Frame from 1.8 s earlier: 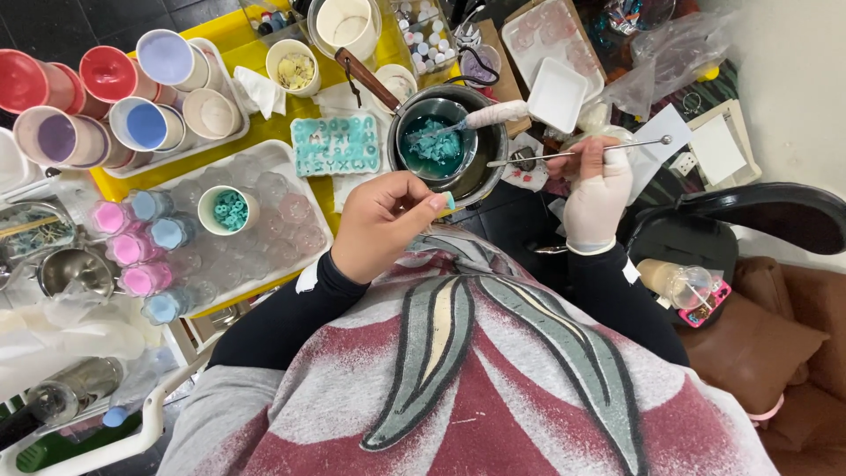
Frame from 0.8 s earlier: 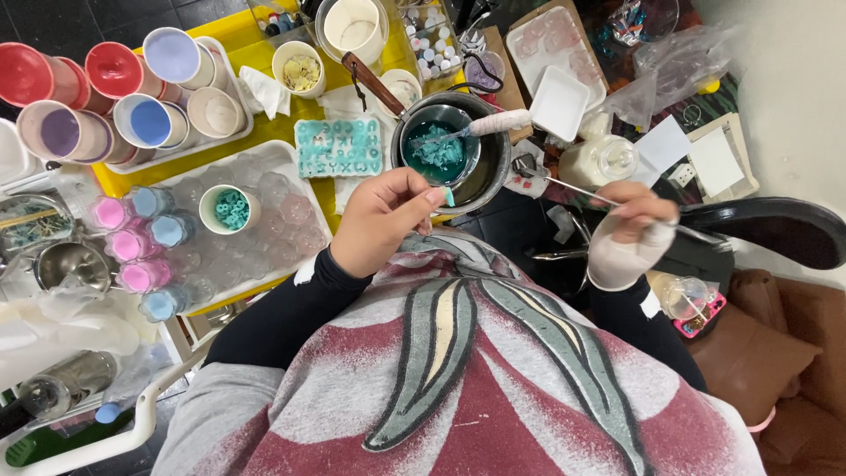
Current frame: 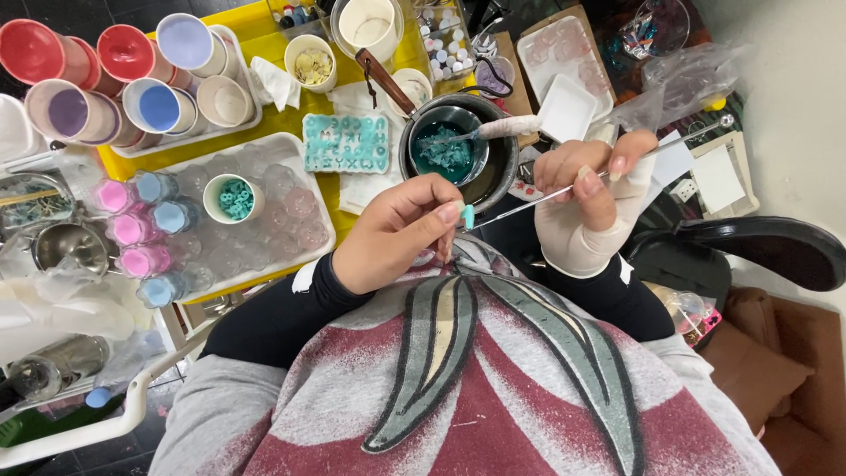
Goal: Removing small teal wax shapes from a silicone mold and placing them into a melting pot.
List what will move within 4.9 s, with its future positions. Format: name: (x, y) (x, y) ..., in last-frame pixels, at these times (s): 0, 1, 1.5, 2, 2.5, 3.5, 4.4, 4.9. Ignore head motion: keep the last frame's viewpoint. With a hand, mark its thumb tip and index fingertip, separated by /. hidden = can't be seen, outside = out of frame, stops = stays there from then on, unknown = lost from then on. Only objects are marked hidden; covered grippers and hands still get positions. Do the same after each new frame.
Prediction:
thin metal tool with ball end: (601, 175) (611, 186) (604, 194) (546, 171) (518, 174) (505, 164) (547, 186) (537, 188)
small teal wax letter: (468, 217) (467, 220) (470, 224) (473, 214) (477, 220) (477, 232) (474, 216) (476, 228)
left hand: (451, 211)/(456, 221) (452, 214)/(454, 226) (453, 218)/(455, 230) (458, 206)/(459, 218) (460, 219)/(460, 224) (467, 235)/(461, 230) (465, 224)/(462, 229) (468, 239)/(467, 239)
right hand: (584, 175)/(610, 176) (605, 182)/(631, 183) (596, 191)/(622, 184) (514, 209)/(544, 198) (477, 242)/(524, 194) (475, 210)/(513, 174) (487, 216)/(543, 211) (501, 225)/(536, 205)

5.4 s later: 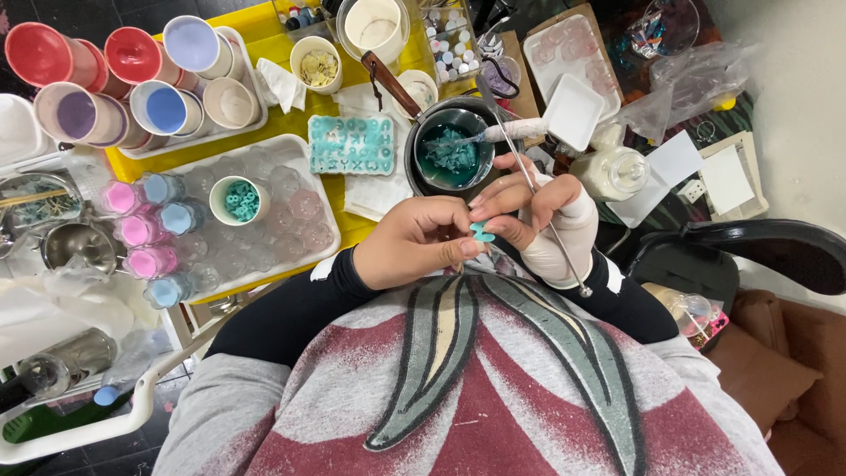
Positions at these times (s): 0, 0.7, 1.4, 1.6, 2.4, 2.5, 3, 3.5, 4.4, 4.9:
thin metal tool with ball end: (531, 184) (550, 171) (603, 174) (645, 157) (552, 145) (548, 146) (548, 150) (559, 143) (557, 144) (564, 147)
left hand: (472, 247)/(467, 249) (469, 231)/(465, 230) (475, 235)/(472, 219) (475, 236)/(470, 220) (480, 254)/(472, 240) stops
right hand: (493, 226)/(536, 208) (519, 216)/(558, 198) (606, 184)/(587, 176) (722, 179)/(649, 173) (592, 101)/(555, 148) (584, 103)/(550, 148) (587, 106)/(552, 151) (602, 98)/(567, 146) (597, 98)/(563, 146) (606, 102)/(575, 148)

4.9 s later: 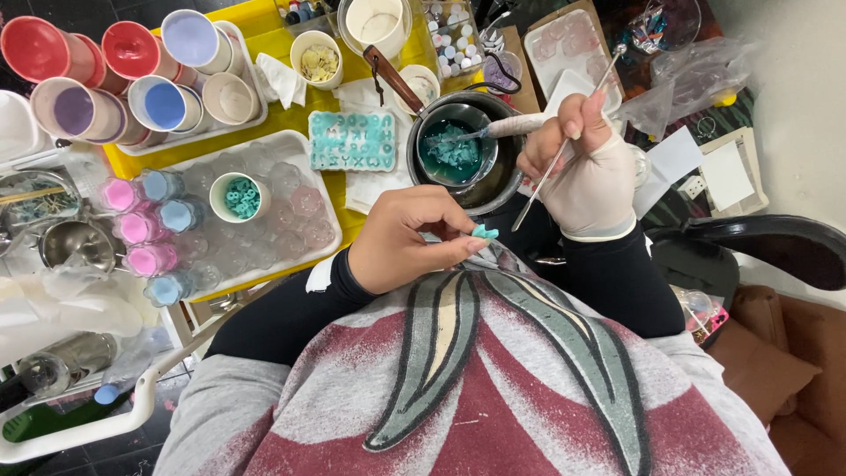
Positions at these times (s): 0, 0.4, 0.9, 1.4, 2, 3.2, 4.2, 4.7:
thin metal tool with ball end: (566, 141) (570, 137) (542, 145) (544, 146) (543, 148) (524, 153) (534, 154) (554, 151)
right hand: (608, 96)/(577, 142) (622, 95)/(580, 138) (583, 100)/(547, 137) (582, 95)/(553, 145) (580, 95)/(552, 145) (555, 105)/(530, 141) (573, 104)/(543, 149) (601, 107)/(564, 149)

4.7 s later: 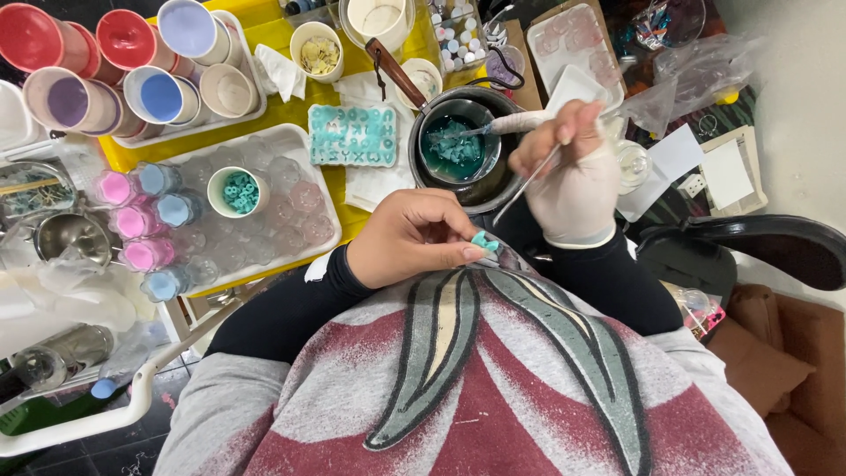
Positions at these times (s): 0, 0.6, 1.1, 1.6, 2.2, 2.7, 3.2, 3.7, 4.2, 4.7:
thin metal tool with ball end: (556, 148) (596, 173) (536, 183) (587, 163) (644, 155) (629, 150) (615, 168) (550, 163) (537, 167) (534, 165)
small teal wax letter: (485, 242) (455, 231) (459, 232) (458, 232) (462, 231) (462, 232) (475, 238) (472, 243) (472, 245) (472, 253)
left hand: (474, 256)/(469, 248) (447, 243)/(446, 237) (451, 244)/(448, 239) (450, 244)/(449, 238) (453, 242)/(452, 236) (453, 242)/(452, 237) (465, 250)/(459, 245) (461, 256)/(456, 250) (463, 257)/(459, 250) (462, 267)/(461, 255)
right hand: (604, 103)/(567, 146) (588, 165)/(572, 176) (519, 179)/(519, 179) (577, 159)/(563, 170) (666, 143)/(638, 161) (671, 135)/(639, 149) (687, 144)/(630, 172) (595, 126)/(560, 155) (578, 128)/(547, 157) (569, 124)/(545, 152)

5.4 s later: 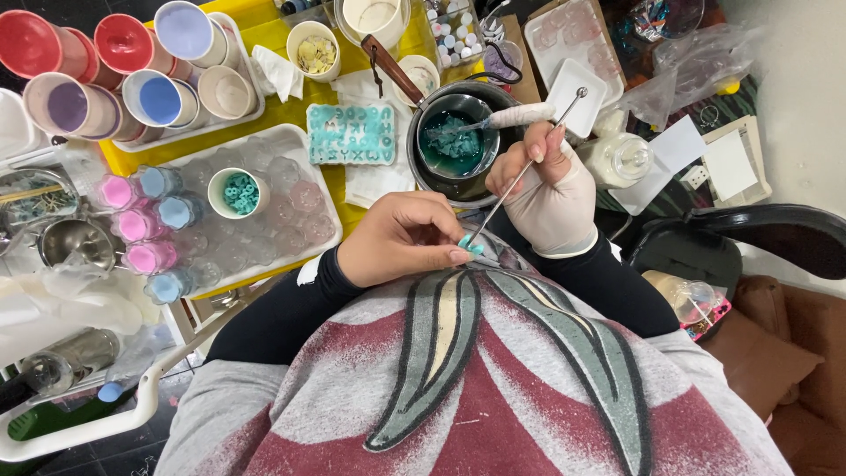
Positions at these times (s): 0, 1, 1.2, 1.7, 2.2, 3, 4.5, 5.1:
thin metal tool with ball end: (525, 168) (524, 163) (529, 161) (551, 151) (500, 161) (490, 152) (495, 172) (478, 163)
small teal wax letter: (471, 246) (470, 244) (466, 238) (438, 200) (450, 213) (442, 211) hidden hidden
silicone alphabet mold: (350, 134) (350, 134) (350, 134) (350, 134) (350, 134) (350, 134) (339, 127) (330, 143)
left hand: (463, 260)/(455, 252) (461, 259)/(457, 252) (459, 254)/(453, 248) (431, 215)/(431, 213) (440, 221)/(437, 220) (425, 209)/(439, 211) (338, 132)/(285, 84) (318, 139)/(314, 119)
right hand: (567, 129)/(538, 159) (567, 120)/(540, 147) (571, 120)/(543, 144) (603, 122)/(568, 149) (484, 236)/(509, 196) (443, 235)/(487, 208) (506, 210)/(494, 199) (523, 199)/(471, 186)

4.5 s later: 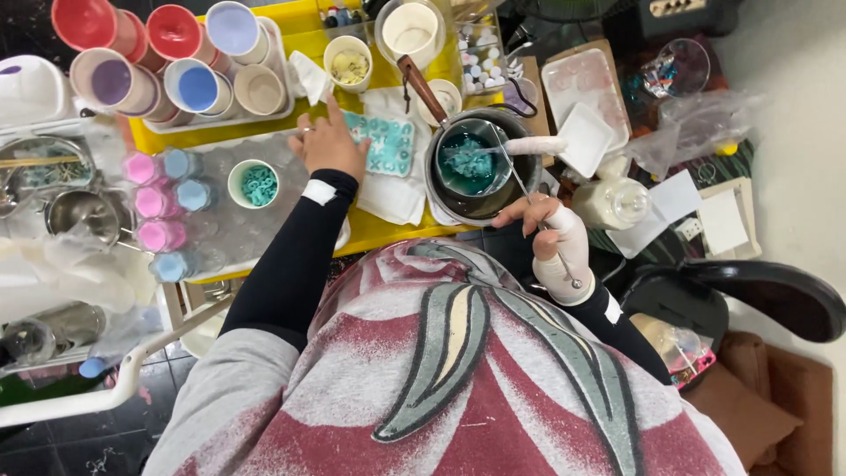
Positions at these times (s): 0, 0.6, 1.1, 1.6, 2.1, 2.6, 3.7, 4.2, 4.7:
thin metal tool with ball end: (534, 206) (521, 197) (450, 222) (419, 224) (434, 229) (410, 234) (500, 190) stops
silicone alphabet mold: (373, 143) (366, 157) (363, 180) (391, 190) (396, 202) (388, 203) (449, 173) stops
left hand: (371, 147)/(328, 97) (355, 152)/(353, 133) (348, 190)/(336, 171) (377, 216)/(364, 202) (387, 228)/(373, 205) (386, 225)/(374, 206) (441, 176)/(436, 155) stops
right hand: (544, 244)/(528, 231) (566, 236)/(508, 216) (417, 208)/(412, 195) (375, 212)/(367, 166) (390, 215)/(384, 170) (384, 204)/(376, 169) (460, 165)/(467, 118) (459, 164)/(466, 118) (470, 149)/(470, 117)

